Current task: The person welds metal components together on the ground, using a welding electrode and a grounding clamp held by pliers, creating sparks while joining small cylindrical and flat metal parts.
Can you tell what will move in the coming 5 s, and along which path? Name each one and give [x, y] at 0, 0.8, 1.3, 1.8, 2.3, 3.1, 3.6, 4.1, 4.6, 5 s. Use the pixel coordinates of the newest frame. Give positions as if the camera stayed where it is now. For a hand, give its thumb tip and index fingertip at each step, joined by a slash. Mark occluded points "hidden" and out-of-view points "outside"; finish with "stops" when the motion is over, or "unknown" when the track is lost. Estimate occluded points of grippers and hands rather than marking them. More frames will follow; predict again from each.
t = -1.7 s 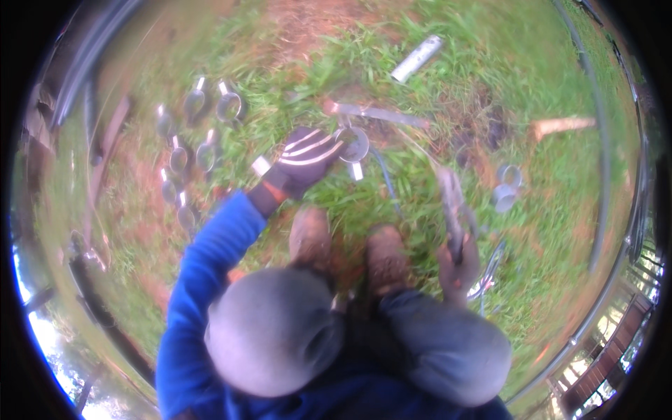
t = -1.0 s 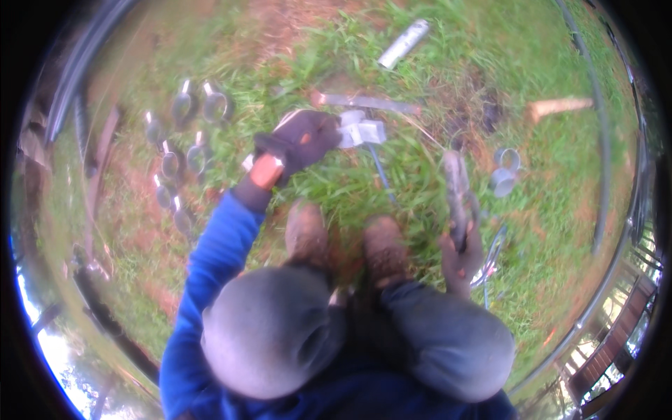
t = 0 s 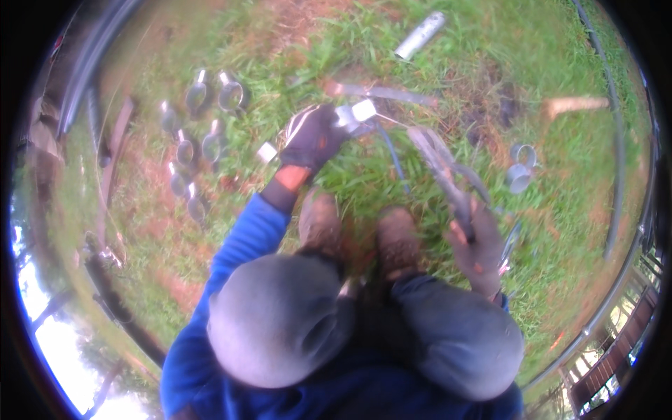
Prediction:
welding electrode holder with rod: [443, 172] [431, 176] [430, 176] [430, 175] [432, 172] [428, 173] [436, 172] [432, 171] [436, 167] [429, 159]
left hand: [344, 129]/[332, 118] [336, 136]/[329, 117] [328, 128]/[329, 110] [330, 129]/[331, 114] [322, 134]/[328, 114] [324, 132]/[329, 114] [337, 135]/[331, 117] [336, 131]/[332, 118] [337, 136]/[332, 111] [341, 138]/[337, 114]
right hand: [447, 231]/[468, 195] [440, 232]/[458, 199] [441, 233]/[459, 199] [442, 231]/[460, 196] [443, 231]/[461, 196] [442, 229]/[459, 194] [444, 229]/[462, 194] [441, 233]/[461, 195] [441, 227]/[461, 191] [437, 221]/[456, 182]

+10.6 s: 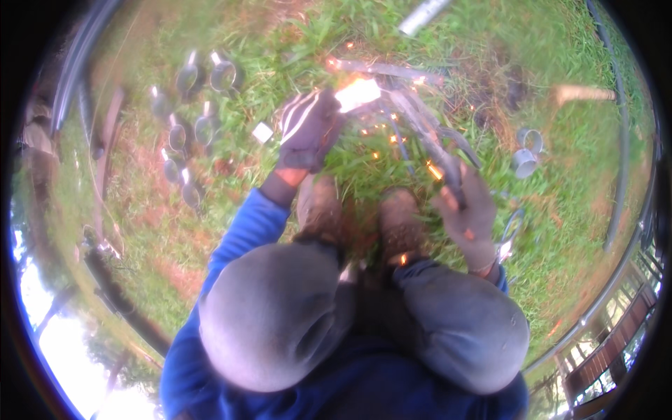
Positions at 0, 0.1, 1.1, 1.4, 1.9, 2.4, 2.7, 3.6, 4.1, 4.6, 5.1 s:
left hand: [341, 115]/[339, 90] [339, 115]/[338, 91] [334, 113]/[333, 89] [333, 113]/[333, 89] [329, 107]/[332, 92] [328, 109]/[333, 95] [326, 106]/[332, 96] [328, 108]/[330, 97] [331, 108]/[332, 93] [330, 111]/[330, 91] [332, 115]/[330, 91]

